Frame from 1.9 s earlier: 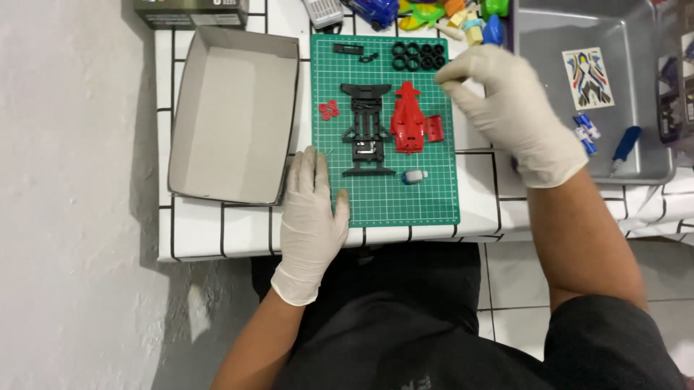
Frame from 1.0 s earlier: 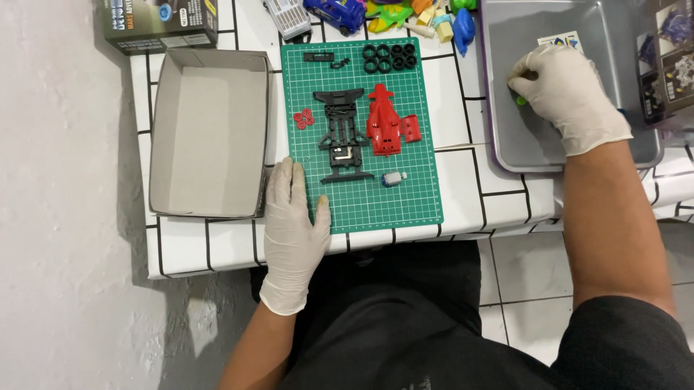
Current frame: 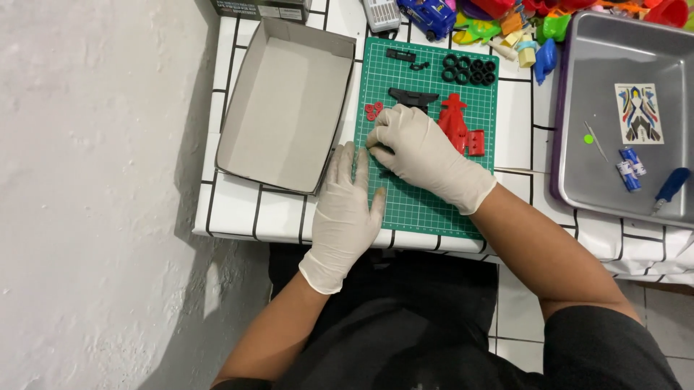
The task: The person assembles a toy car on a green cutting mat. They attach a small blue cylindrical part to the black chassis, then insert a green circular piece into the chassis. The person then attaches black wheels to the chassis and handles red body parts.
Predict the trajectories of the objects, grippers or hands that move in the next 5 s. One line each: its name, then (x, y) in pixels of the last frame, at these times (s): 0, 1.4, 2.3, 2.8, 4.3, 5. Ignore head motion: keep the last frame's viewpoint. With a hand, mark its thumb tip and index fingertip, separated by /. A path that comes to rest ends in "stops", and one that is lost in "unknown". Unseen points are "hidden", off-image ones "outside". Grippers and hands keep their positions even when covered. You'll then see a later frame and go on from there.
thin metal axle rods: (596, 142) (586, 129) (423, 232) (400, 226) (363, 173) (379, 181)
left hand: (382, 192)/(361, 155) (383, 187)/(369, 155) (424, 238)/(416, 209) (397, 215)/(391, 193) (368, 203)/(356, 169) (377, 205)/(370, 169)
right hand: (375, 151)/(377, 147) (590, 146)/(592, 153) (421, 257)/(419, 255) (397, 258)/(397, 234) (369, 198)/(377, 194) (536, 168)/(539, 157)

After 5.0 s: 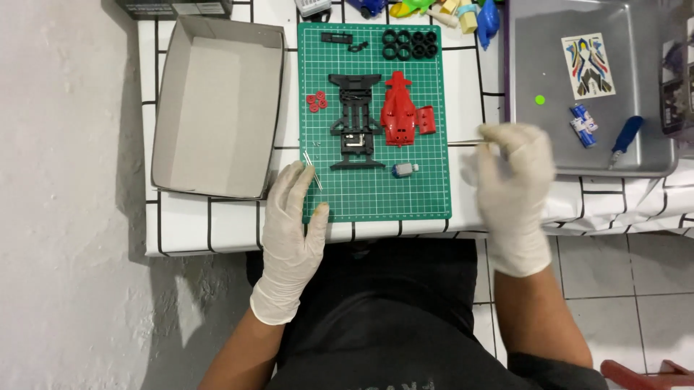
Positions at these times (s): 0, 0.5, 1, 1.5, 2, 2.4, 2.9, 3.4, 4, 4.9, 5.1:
small green gear: (540, 100) (541, 94) (542, 89) (386, 141) (362, 177) (360, 178) (358, 184) stops
blue and silver motor: (406, 169) (406, 169) (406, 169) (406, 169) (406, 169) (406, 169) (406, 169) (399, 171) (369, 196) (375, 137) (366, 132)
left hand: (323, 204)/(309, 168) (336, 194)/(327, 161) (330, 180)/(326, 155) (330, 169)/(328, 147) (334, 167)/(333, 147) (335, 168)/(335, 148) (333, 165)/(334, 149) (341, 171)/(339, 153) (370, 202)/(366, 187) (350, 157)/(342, 118) (349, 155)/(342, 116)
right hand: (482, 141)/(481, 130) (535, 101)/(534, 99) (554, 88)/(544, 82) (387, 144)/(381, 136) (368, 176)/(360, 171) (364, 180)/(363, 177) (424, 176)/(418, 150) (396, 182)/(393, 160) (372, 201)/(371, 186) (374, 151)/(373, 128) (368, 144)/(362, 122)

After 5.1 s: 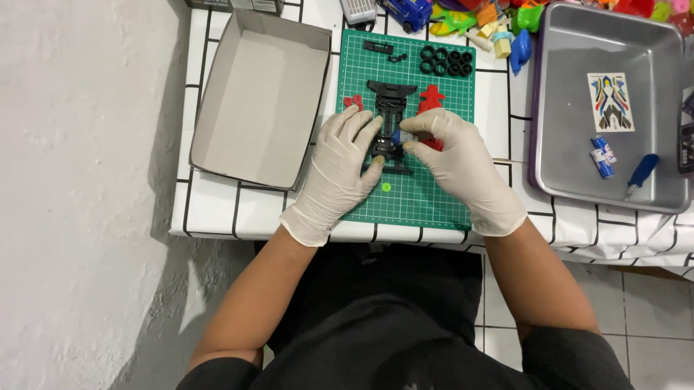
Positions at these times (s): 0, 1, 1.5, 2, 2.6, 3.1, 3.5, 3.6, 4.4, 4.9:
blue and silver motor: (402, 136) (385, 143) (387, 142) (388, 143) (386, 142) (384, 143) (388, 142) stops
left hand: (381, 157)/(381, 118) (379, 157)/(382, 126) (379, 157)/(381, 127) (376, 151)/(378, 125) (373, 153)/(378, 126) (366, 154)/(377, 124) (373, 158)/(387, 127) (374, 158)/(390, 130) (377, 157)/(389, 135) (387, 156)/(392, 109)
right hand: (403, 148)/(400, 126) (393, 147)/(388, 136) (393, 148)/(390, 139) (393, 147)/(397, 145) (394, 144)/(395, 146) (385, 145)/(389, 145) (419, 140)/(405, 138) (419, 140)/(405, 140) (487, 110)/(511, 69) (490, 109)/(568, 75)

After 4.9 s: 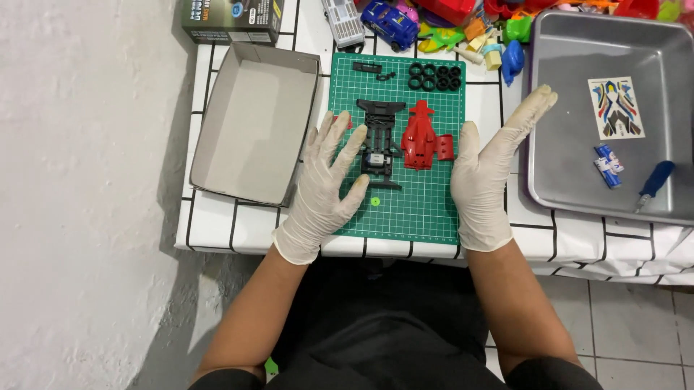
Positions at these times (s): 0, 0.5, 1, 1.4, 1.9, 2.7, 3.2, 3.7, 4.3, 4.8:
black rubber tire: (414, 83) (414, 83) (414, 83) (414, 83) (414, 83) (420, 74) (425, 66) (394, 95) (395, 101) (397, 106)
black wheel rim: (454, 83) (454, 83) (454, 83) (454, 83) (454, 83) (459, 91) (478, 64) (407, 100) (403, 103) (403, 107)
left hand: (369, 173)/(368, 128) (363, 231)/(302, 142) (354, 235)/(289, 142) (339, 203)/(334, 152) (336, 65)/(325, 116) (410, 85)/(413, 79) (419, 70)/(416, 58) (388, 93)/(396, 72) (396, 105)/(397, 81) (394, 108)/(395, 86)
right hand: (473, 123)/(543, 88) (491, 121)/(541, 94) (489, 118)/(542, 94) (501, 109)/(472, 120) (508, 37)/(518, 77) (454, 92)/(454, 81) (472, 70)/(489, 37) (403, 107)/(412, 85) (396, 110)/(404, 90) (395, 119)/(411, 84)

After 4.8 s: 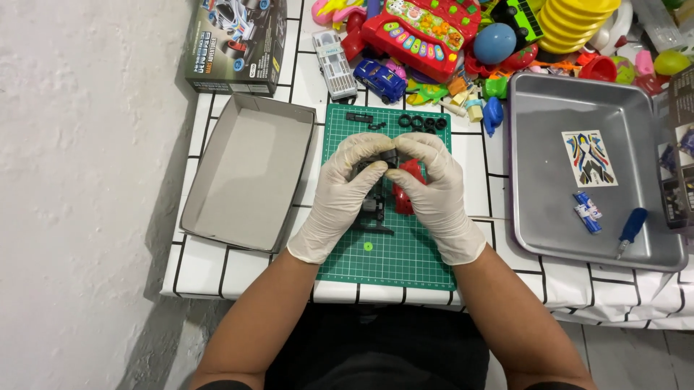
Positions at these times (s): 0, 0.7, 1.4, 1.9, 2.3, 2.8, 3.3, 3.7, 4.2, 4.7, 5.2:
black rubber tire: (387, 158) (389, 158) (392, 165) (388, 160) (390, 160) (390, 160) (389, 160) (389, 160) (389, 159) (385, 158) (449, 133)
black wheel rim: (394, 159) (395, 158) (396, 165) (394, 160) (395, 160) (393, 160) (391, 160) (391, 160) (390, 159) (387, 158) (449, 133)
left hand: (385, 161)/(385, 141) (389, 166)/(390, 139) (393, 173)/(393, 150) (387, 165)/(388, 142) (390, 165)/(387, 145) (388, 164)/(386, 148) (387, 163)/(385, 149) (387, 161)/(386, 149) (385, 162)/(384, 147) (384, 159)/(382, 147) (354, 156)/(352, 130)
right hand: (386, 169)/(400, 138) (391, 170)/(400, 145) (390, 174)/(400, 155) (388, 173)/(399, 152) (393, 169)/(401, 151) (392, 169)/(399, 154) (390, 167)/(399, 156) (389, 167)/(398, 157) (389, 165)/(397, 156) (384, 166)/(390, 145) (452, 143)/(454, 132)

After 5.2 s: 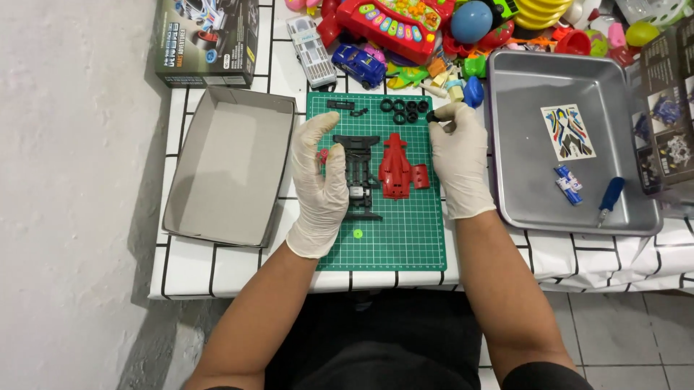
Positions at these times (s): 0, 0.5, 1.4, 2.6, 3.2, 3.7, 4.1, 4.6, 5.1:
black rubber tire: (399, 118) (399, 118) hidden (362, 116) (371, 118) (385, 126) stops
black wheel rim: (412, 116) (412, 116) (412, 116) (412, 116) (402, 124) (391, 131) stops
left hand: (337, 143)/(335, 117) (332, 143)/(336, 120) (392, 112)/(394, 116) (365, 122)/(363, 97) (368, 125)/(368, 99) (381, 128)/(384, 107) (389, 135)/(386, 112) (383, 134)/(382, 108) (385, 137)/(385, 116)
right hand: (436, 125)/(437, 115) (430, 125)/(431, 111) (418, 129)/(417, 114) (410, 133)/(405, 117) (400, 132)/(407, 115) (386, 133)/(396, 122) (383, 131)/(395, 122) (393, 135)/(395, 112) (394, 139)/(397, 117)

